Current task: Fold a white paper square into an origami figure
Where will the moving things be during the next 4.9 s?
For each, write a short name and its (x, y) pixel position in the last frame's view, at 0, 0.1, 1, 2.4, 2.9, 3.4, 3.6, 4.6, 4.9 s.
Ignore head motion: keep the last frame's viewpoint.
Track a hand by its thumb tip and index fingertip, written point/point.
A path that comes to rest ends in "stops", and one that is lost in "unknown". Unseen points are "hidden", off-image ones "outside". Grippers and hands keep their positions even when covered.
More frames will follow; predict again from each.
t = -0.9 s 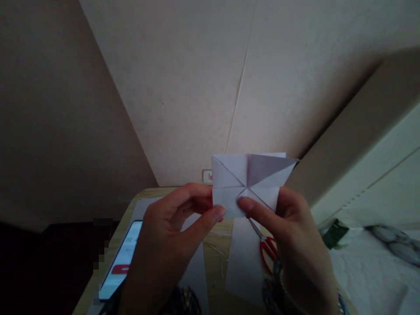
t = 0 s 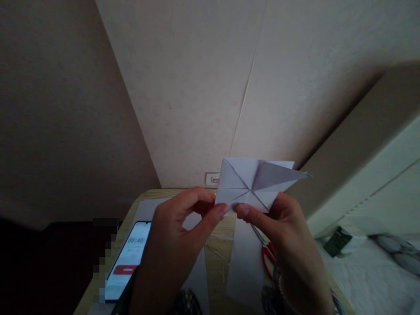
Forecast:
white folded origami paper: (253, 185) (248, 184) (244, 197) (224, 223) (228, 214) (228, 218) stops
left hand: (223, 202)/(223, 216) (218, 201)/(217, 219) (216, 206)/(205, 220) (223, 210)/(220, 208) (228, 203)/(225, 201) (227, 210)/(227, 203) (227, 209)/(228, 201) (227, 210)/(224, 199) (229, 209)/(227, 202)
right hand: (229, 201)/(233, 199) (222, 208)/(227, 200) (227, 200)/(234, 201) (214, 217)/(225, 229) (220, 208)/(233, 227) (224, 213)/(237, 226) (226, 209)/(239, 223) (220, 212)/(235, 223) (223, 213)/(240, 225)

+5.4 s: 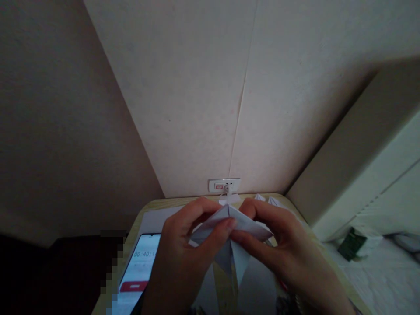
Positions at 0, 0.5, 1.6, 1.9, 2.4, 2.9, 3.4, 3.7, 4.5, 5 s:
white folded origami paper: (232, 234) (231, 236) (239, 221) (232, 218) (227, 218) (230, 223) (233, 219) (237, 218) (229, 217) (228, 215)
left hand: (230, 216)/(229, 225) (237, 218)/(234, 227) (242, 220)/(228, 193) (233, 219)/(221, 192) (232, 219)/(215, 190) (231, 216)/(218, 192) (216, 206)/(218, 209) (225, 208)/(223, 199) (232, 209)/(217, 187) (227, 209)/(211, 186)
right hand: (224, 231)/(239, 242) (238, 228)/(250, 249) (262, 198)/(264, 209) (251, 204)/(254, 200) (245, 218)/(252, 210) (240, 215)/(244, 222) (245, 207)/(249, 217) (251, 207)/(253, 216) (244, 215)/(252, 196) (242, 211)/(243, 209)

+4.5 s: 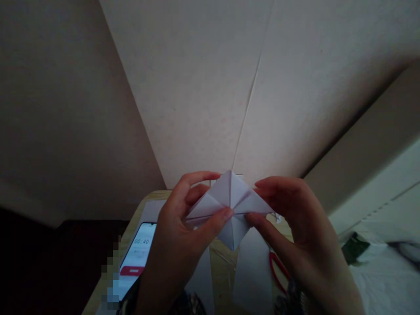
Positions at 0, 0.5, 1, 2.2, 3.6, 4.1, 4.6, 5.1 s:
white folded origami paper: (231, 210) (231, 208) (224, 208) (243, 183) (219, 192) (233, 206) (224, 199) (233, 213)
left hand: (235, 202)/(220, 178) (230, 201)/(214, 177) (216, 188)/(195, 164) (229, 200)/(232, 180) (221, 193)/(216, 191) (227, 208)/(231, 202) (223, 194)/(220, 192) (235, 204)/(233, 198)
right hand: (246, 209)/(258, 189) (245, 205)/(246, 203) (234, 220)/(235, 219) (236, 201)/(237, 179) (244, 203)/(241, 187) (248, 204)/(257, 183) (244, 203)/(254, 182) (249, 197)/(246, 203)

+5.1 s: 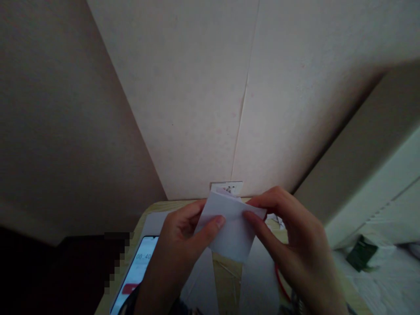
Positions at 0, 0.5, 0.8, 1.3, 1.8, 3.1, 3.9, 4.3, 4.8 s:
white folded origami paper: (231, 225) (229, 225) (225, 232) (215, 232) (213, 233) (215, 228) (233, 209) (234, 212) (238, 214)
left hand: (233, 215)/(231, 210) (223, 202)/(230, 212) (213, 202)/(203, 242) (207, 200)/(225, 212) (210, 196)/(225, 208) (214, 195)/(226, 202) (249, 225)/(229, 194) (250, 222)/(238, 202) (252, 227)/(236, 202)
right hand: (247, 208)/(243, 214) (252, 211)/(240, 211) (248, 224)/(227, 217) (234, 230)/(219, 238) (233, 239)/(208, 233) (221, 223)/(228, 230) (241, 207)/(253, 219) (241, 208)/(252, 219) (250, 206)/(250, 197)

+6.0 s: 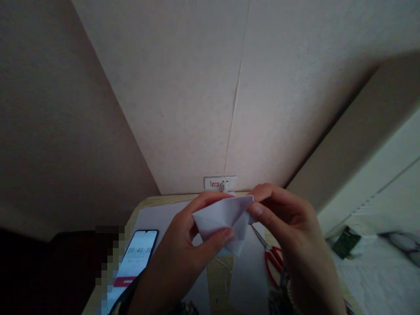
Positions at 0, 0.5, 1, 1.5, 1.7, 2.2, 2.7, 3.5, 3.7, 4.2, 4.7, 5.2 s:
white folded origami paper: (225, 222) (228, 228) (226, 223) (227, 221) (224, 217) (227, 215) (224, 216) (221, 211) (226, 201) (227, 199) (225, 196) (221, 195)
left hand: (238, 226)/(234, 201) (236, 231)/(240, 203) (235, 229)/(237, 201) (234, 223)/(230, 198) (232, 220)/(228, 198) (234, 215)/(225, 202) (235, 217)/(224, 202) (230, 231)/(215, 180) (229, 228)/(203, 173) (219, 211)/(194, 178) (240, 205)/(234, 198) (215, 198)/(212, 193)
right hand: (237, 202)/(247, 212) (240, 200)/(256, 220) (247, 193)/(247, 216) (244, 197)/(245, 216) (234, 210)/(245, 222) (235, 201)/(250, 221) (243, 197)/(253, 217) (229, 211)/(239, 226) (233, 200)/(244, 220) (233, 204)/(247, 226) (234, 204)/(240, 223) (241, 211)/(246, 177)

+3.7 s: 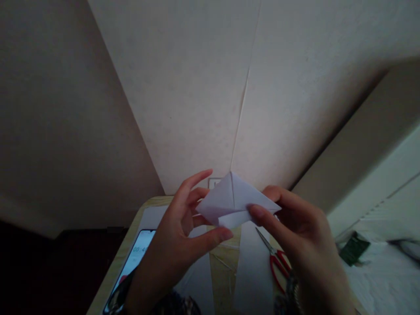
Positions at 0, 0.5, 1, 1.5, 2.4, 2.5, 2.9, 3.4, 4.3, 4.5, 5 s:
white folded origami paper: (235, 202) (236, 200) (235, 197) (230, 196) (242, 206) (242, 207) (246, 207) (245, 206) (242, 211) (246, 213) (241, 215)
left hand: (239, 229)/(212, 174) (228, 212)/(203, 178) (251, 206)/(244, 199) (224, 199)/(221, 194) (237, 205)/(240, 207) (234, 203)/(237, 203) (246, 230)/(248, 209) (250, 238)/(251, 210) (243, 225)/(250, 213) (244, 230)/(255, 220) (232, 220)/(233, 212)
right hand: (242, 202)/(253, 221) (243, 205)/(256, 227) (244, 206)/(249, 224) (250, 213)/(258, 179) (262, 225)/(247, 222) (265, 223)/(252, 225) (262, 228)/(254, 224) (252, 210)/(261, 222) (238, 215)/(247, 207) (243, 223)/(252, 188) (239, 204)/(248, 203)

